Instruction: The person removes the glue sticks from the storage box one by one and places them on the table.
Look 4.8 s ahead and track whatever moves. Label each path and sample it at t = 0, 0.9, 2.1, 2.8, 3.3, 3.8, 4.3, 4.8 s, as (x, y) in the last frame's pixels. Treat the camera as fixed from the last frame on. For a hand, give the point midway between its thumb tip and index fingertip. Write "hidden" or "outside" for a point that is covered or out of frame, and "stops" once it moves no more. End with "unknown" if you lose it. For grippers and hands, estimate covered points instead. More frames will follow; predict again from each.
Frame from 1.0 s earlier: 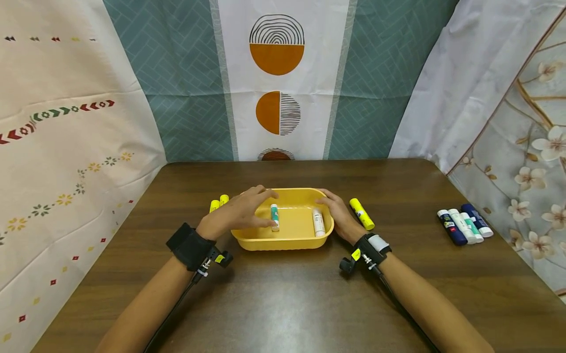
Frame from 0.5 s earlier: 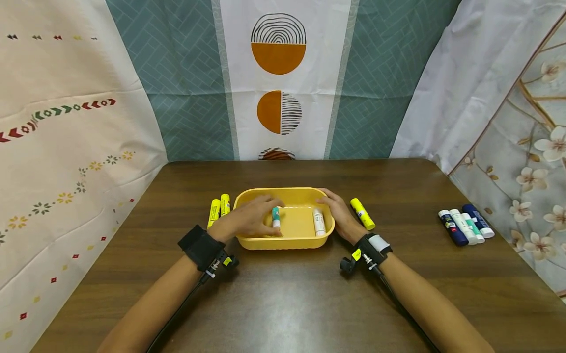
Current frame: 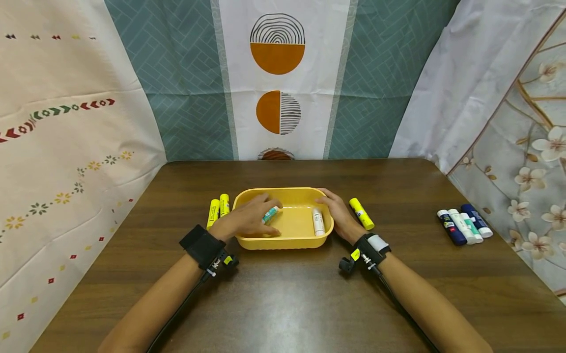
teal and white glue stick: (269, 215) (261, 218) (212, 191) (200, 204) (202, 212) (201, 213) (203, 211) (207, 210)
left hand: (278, 221) (267, 215) (218, 182) (206, 195) (207, 203) (207, 204) (208, 202) (211, 197)

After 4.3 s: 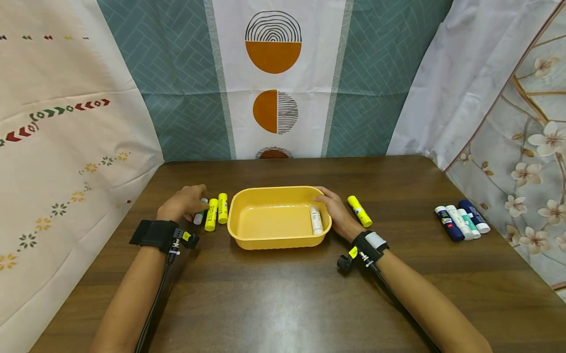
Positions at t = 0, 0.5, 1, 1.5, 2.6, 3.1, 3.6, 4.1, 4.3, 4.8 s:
white glue stick: (316, 221) (316, 221) (316, 221) (316, 221) (315, 220) (311, 219) (304, 217) (293, 204) (282, 197) (234, 187)
left hand: (205, 202) (208, 197) (243, 192) (284, 203) (314, 221) (310, 222) (305, 220) (292, 207) (281, 200) (233, 190)

